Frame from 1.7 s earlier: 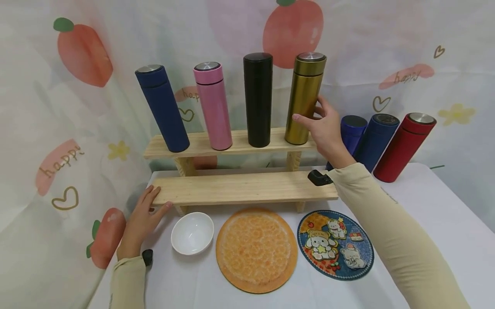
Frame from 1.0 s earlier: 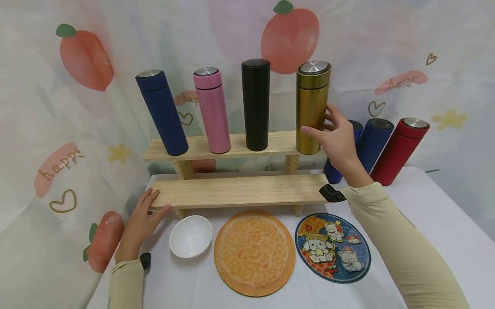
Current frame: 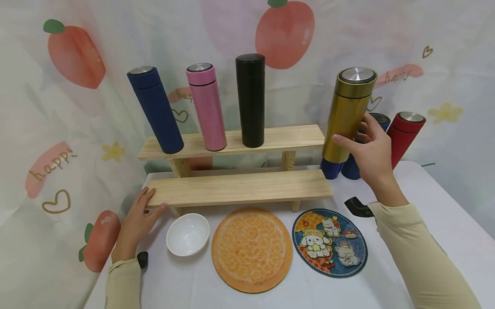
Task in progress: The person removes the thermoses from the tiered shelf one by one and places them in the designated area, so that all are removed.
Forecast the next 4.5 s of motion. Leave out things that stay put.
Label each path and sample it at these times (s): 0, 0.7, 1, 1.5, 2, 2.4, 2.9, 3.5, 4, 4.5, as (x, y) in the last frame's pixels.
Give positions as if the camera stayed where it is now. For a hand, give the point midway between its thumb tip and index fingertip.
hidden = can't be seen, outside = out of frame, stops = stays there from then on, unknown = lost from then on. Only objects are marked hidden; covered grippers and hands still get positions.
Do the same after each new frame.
gold thermos: (346, 117) (359, 130) (358, 137) (351, 151) (348, 159) stops
right hand: (354, 121) (364, 133) (364, 139) (359, 151) (356, 160) (354, 163) (356, 166) (373, 144) (360, 123) (314, 108)

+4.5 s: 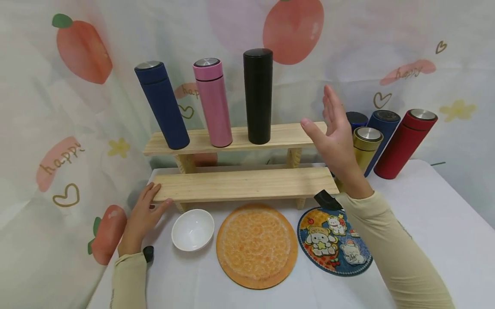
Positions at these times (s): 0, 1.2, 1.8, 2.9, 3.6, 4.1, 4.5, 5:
black thermos: (258, 96) (259, 97) (258, 99) (273, 115) (297, 134) (316, 141) (334, 139) (371, 133)
right hand: (322, 104) (272, 99) (268, 102) (282, 120) (304, 139) (323, 146) (339, 144) (373, 138)

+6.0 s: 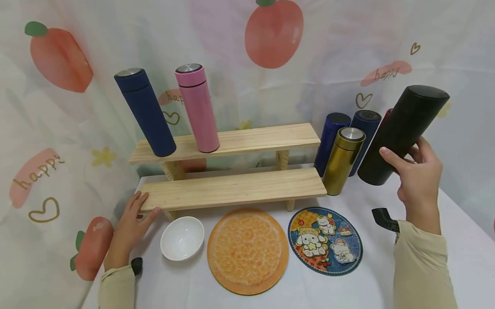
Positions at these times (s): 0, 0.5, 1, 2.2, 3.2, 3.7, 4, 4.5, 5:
black thermos: (399, 136) (385, 147) (379, 153) (368, 158) stops
right hand: (402, 136) (390, 147) (384, 153) (374, 157) (413, 132) (361, 135) (320, 140) (274, 136) (245, 125)

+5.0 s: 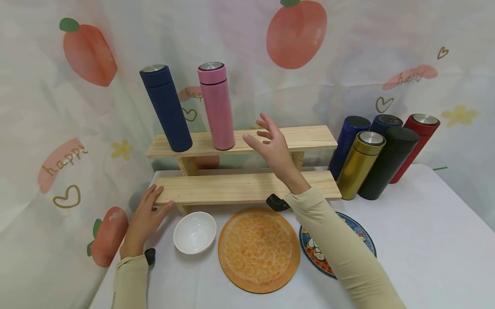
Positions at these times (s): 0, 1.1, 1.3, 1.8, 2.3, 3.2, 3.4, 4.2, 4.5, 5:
pink thermos: (218, 106) (218, 106) (218, 106) (223, 107) (237, 114) (271, 133) (283, 137) (320, 149) (334, 149) (351, 147)
right hand: (262, 125) (226, 106) (227, 105) (233, 106) (245, 113) (279, 134) (290, 138) (327, 149) (339, 149) (355, 147)

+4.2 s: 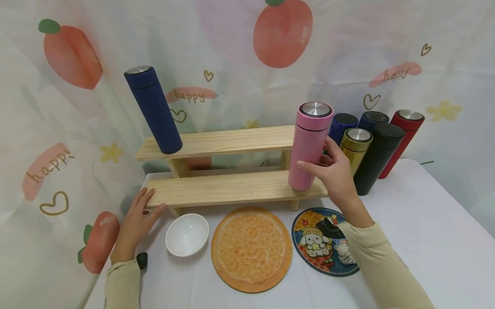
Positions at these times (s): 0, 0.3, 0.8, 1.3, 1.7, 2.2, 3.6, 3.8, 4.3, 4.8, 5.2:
pink thermos: (309, 147) (323, 145) (340, 139) (356, 139) (380, 137) (410, 140) (402, 155) (401, 155) (397, 158) stops
right hand: (315, 147) (327, 147) (342, 145) (368, 141) (392, 140) (422, 142) (407, 157) (405, 157) (418, 155) (453, 140) (442, 130)

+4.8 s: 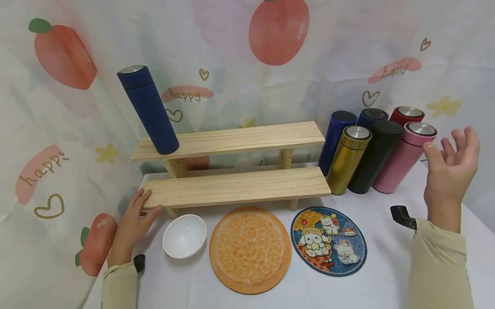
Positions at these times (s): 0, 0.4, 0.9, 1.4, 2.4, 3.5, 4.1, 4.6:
right hand: (454, 137) (443, 127) (389, 130) (330, 144) (216, 142) (170, 110) (161, 109) (161, 112)

